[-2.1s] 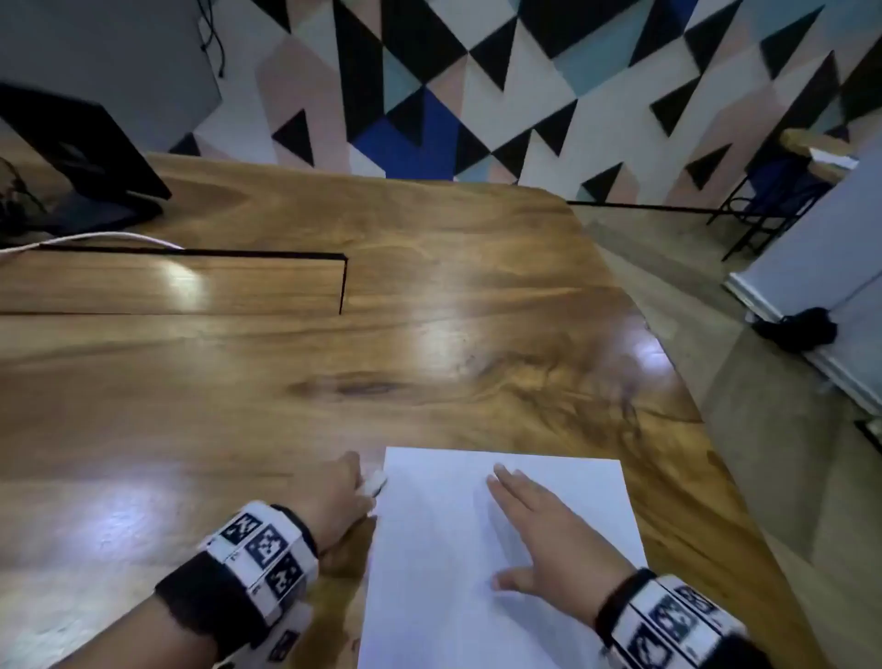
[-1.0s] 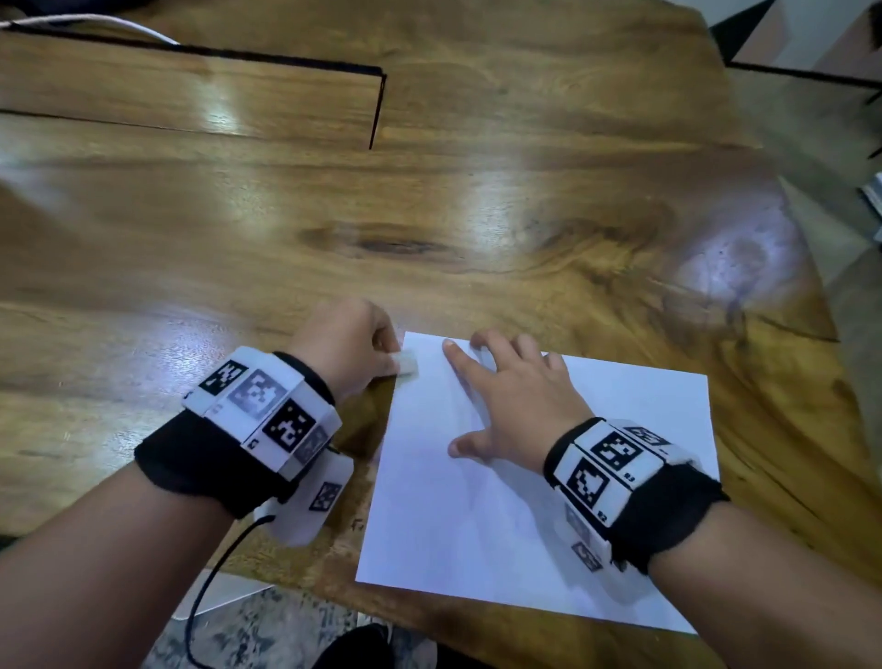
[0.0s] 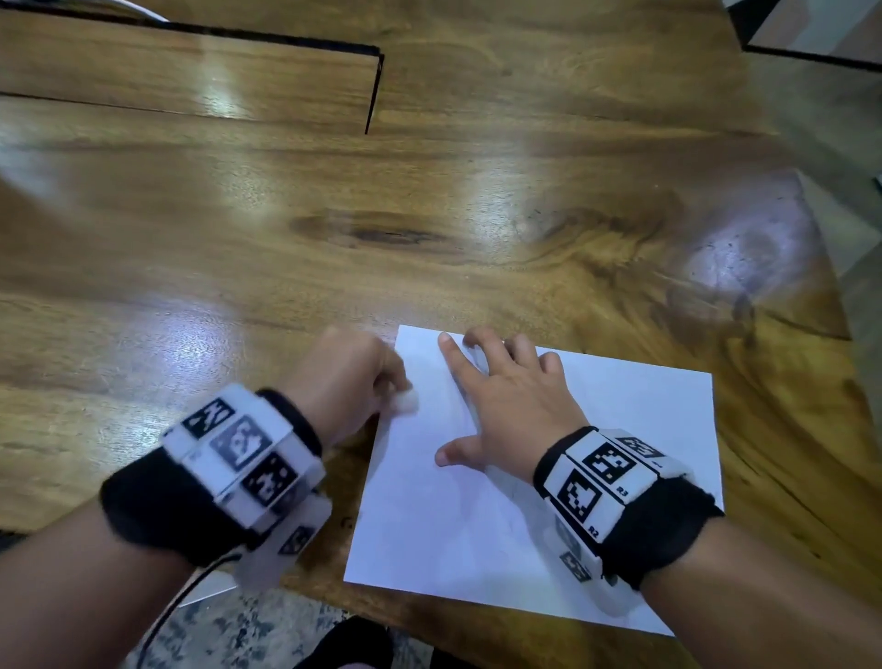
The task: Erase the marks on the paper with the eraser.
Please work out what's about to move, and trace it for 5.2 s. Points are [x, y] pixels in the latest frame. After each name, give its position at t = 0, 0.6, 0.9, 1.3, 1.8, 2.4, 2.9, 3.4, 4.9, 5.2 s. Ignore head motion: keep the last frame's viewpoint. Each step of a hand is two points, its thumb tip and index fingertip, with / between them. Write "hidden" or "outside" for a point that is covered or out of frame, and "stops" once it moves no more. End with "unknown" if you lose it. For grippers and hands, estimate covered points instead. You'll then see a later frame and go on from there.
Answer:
small white eraser: [402, 401] [415, 343] [405, 400] [397, 434] [409, 388] [413, 379] [403, 428] [397, 432] [395, 401] [423, 343]
left hand: [413, 387]/[413, 380] [423, 330]/[425, 315] [415, 389]/[417, 384] [410, 423]/[406, 419] [407, 378]/[418, 375] [412, 373]/[417, 370] [407, 416]/[414, 416] [413, 422]/[414, 406] [404, 364]/[373, 392] [433, 334]/[430, 319]

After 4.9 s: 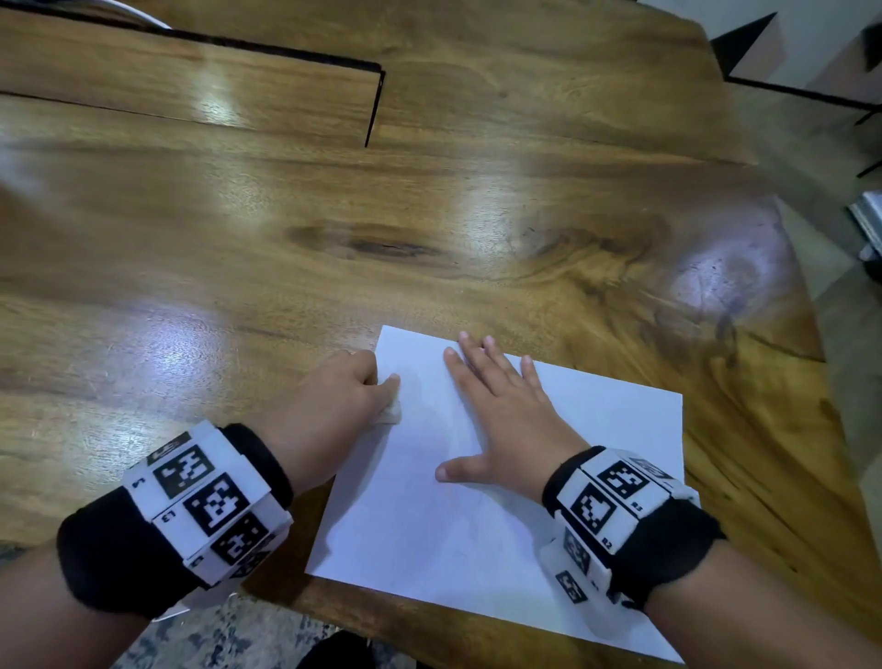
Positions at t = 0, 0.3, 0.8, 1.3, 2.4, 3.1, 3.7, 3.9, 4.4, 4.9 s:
small white eraser: [390, 412] [418, 354] [415, 360] [409, 382] [391, 400] [416, 368] [400, 414] [405, 388] [395, 406] [390, 422]
left hand: [399, 375]/[369, 403] [428, 347]/[425, 332] [428, 349]/[426, 338] [418, 375]/[415, 368] [384, 384]/[400, 387] [422, 368]/[420, 359] [409, 407]/[412, 395] [417, 384]/[421, 370] [402, 399]/[407, 391] [403, 414]/[398, 407]
right hand: [428, 471]/[448, 338] [426, 468]/[444, 339] [426, 465]/[445, 339] [427, 467]/[444, 338] [426, 468]/[443, 341] [426, 469]/[443, 340] [424, 485]/[444, 344] stops

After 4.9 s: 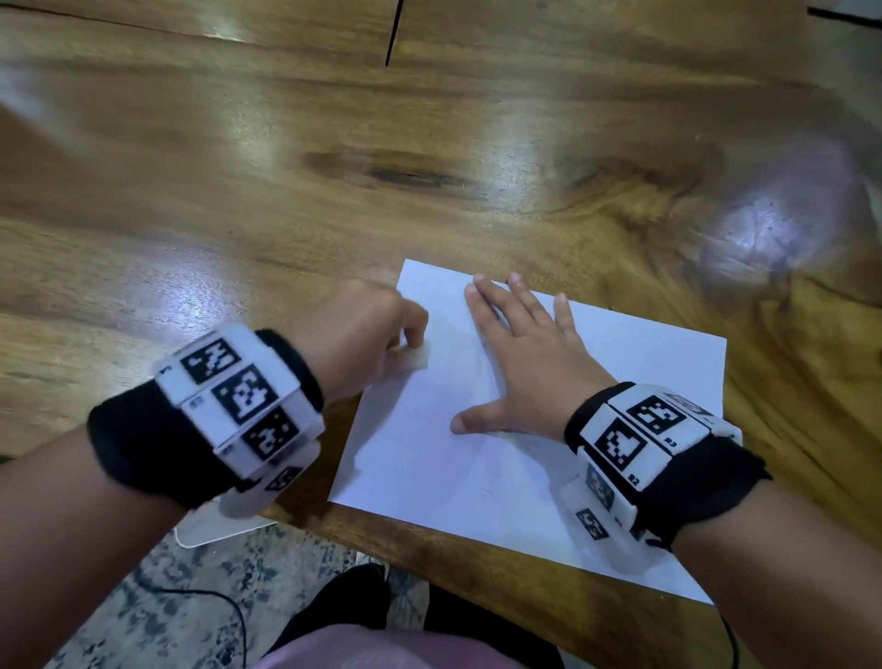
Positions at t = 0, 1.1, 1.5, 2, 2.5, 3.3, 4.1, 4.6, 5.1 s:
small white eraser: [412, 357] [398, 423] [417, 365] [415, 369] [415, 379] [410, 346] [407, 433] [423, 402] [410, 425]
left hand: [425, 348]/[420, 342] [418, 424]/[406, 426] [427, 357]/[421, 367] [428, 369]/[419, 371] [432, 382]/[416, 391] [412, 345]/[421, 329] [417, 428]/[422, 419] [430, 400]/[435, 391] [416, 424]/[403, 431]
right hand: [443, 424]/[472, 277] [443, 424]/[469, 277] [443, 425]/[469, 278] [448, 445]/[471, 278] [450, 444]/[470, 279] [448, 445]/[471, 281] [448, 446]/[470, 281] [448, 447]/[470, 282] [447, 446]/[466, 304]

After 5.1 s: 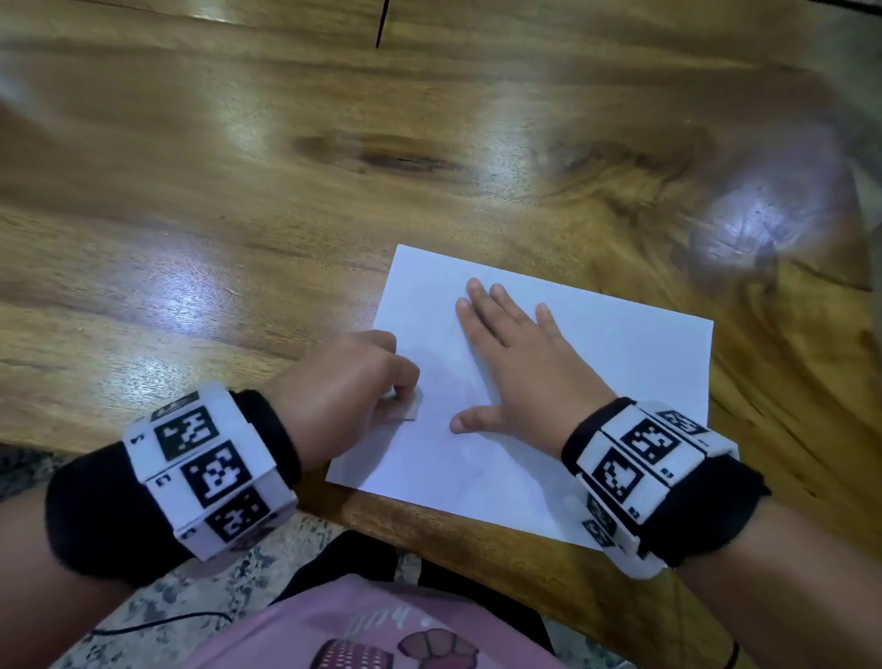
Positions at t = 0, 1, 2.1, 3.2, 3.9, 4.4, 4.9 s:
small white eraser: [405, 407] [392, 464] [385, 410] [418, 459] [449, 286] [451, 285] [454, 274]
left hand: [411, 406]/[398, 413] [408, 466]/[402, 457] [388, 416]/[383, 415] [419, 469]/[418, 471] [451, 285]/[451, 274] [443, 284]/[456, 278] [457, 274]/[454, 266]
right hand: [441, 427]/[459, 288] [441, 452]/[463, 293] [441, 452]/[463, 293] [441, 448]/[468, 288] [452, 403]/[480, 262] stops

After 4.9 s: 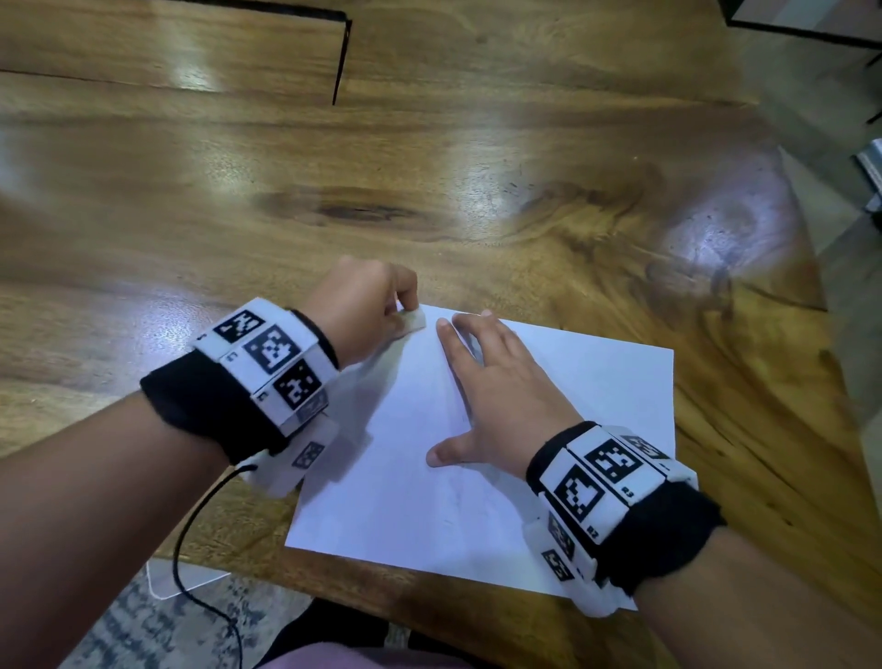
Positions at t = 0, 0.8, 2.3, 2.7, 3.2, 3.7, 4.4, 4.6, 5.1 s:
small white eraser: [412, 321] [418, 357] [421, 370] [418, 380] [442, 318] [435, 380] [441, 353] [439, 374] [439, 351]
left hand: [415, 321]/[412, 313] [414, 355]/[418, 357] [427, 361]/[422, 359] [415, 364]/[423, 361] [439, 317]/[445, 309] [425, 369]/[438, 377] [443, 349]/[446, 348] [438, 363]/[446, 361] [441, 345]/[445, 339]
right hand: [418, 452]/[439, 308] [418, 452]/[439, 307] [416, 452]/[440, 308] [450, 441]/[458, 309] stops

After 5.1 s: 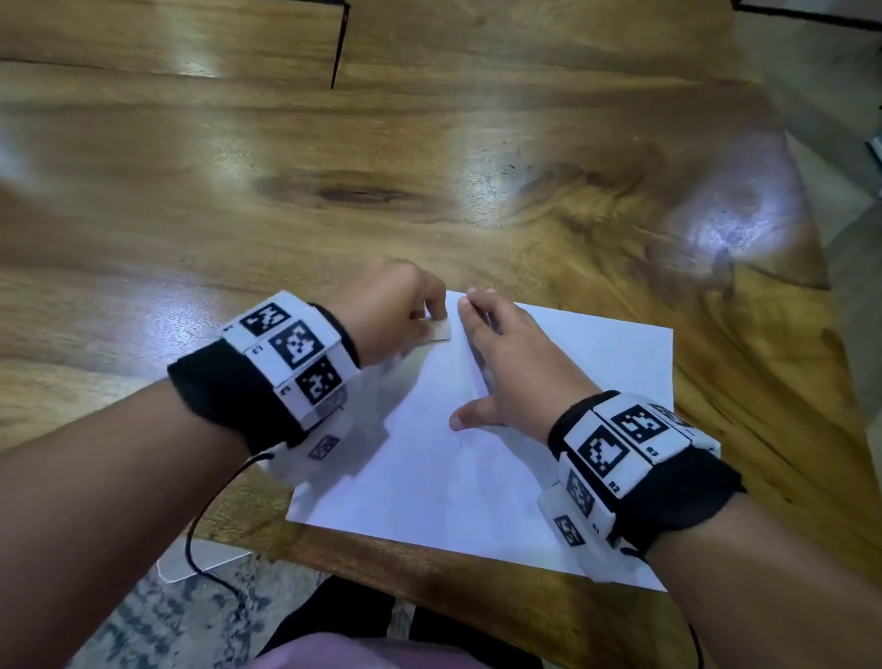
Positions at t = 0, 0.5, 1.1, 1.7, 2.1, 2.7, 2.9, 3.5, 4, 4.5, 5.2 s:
small white eraser: [437, 331] [426, 376] [425, 408] [419, 369] [407, 357] [413, 447] [413, 447] [419, 434] [406, 443] [402, 438] [410, 439]
left hand: [439, 325]/[443, 319] [430, 375]/[428, 376] [427, 393]/[438, 389] [422, 361]/[420, 360] [413, 355]/[410, 350] [427, 445]/[412, 453] [420, 445]/[417, 450] [433, 433]/[407, 443] [415, 446]/[407, 447] [409, 431]/[406, 431] [418, 438]/[415, 440]
right hand: [444, 421]/[457, 288] [445, 421]/[458, 289] [444, 420]/[457, 288] [444, 422]/[457, 289] [444, 421]/[457, 290] [444, 422]/[456, 291] [459, 451]/[458, 296] [461, 439]/[460, 285] stops

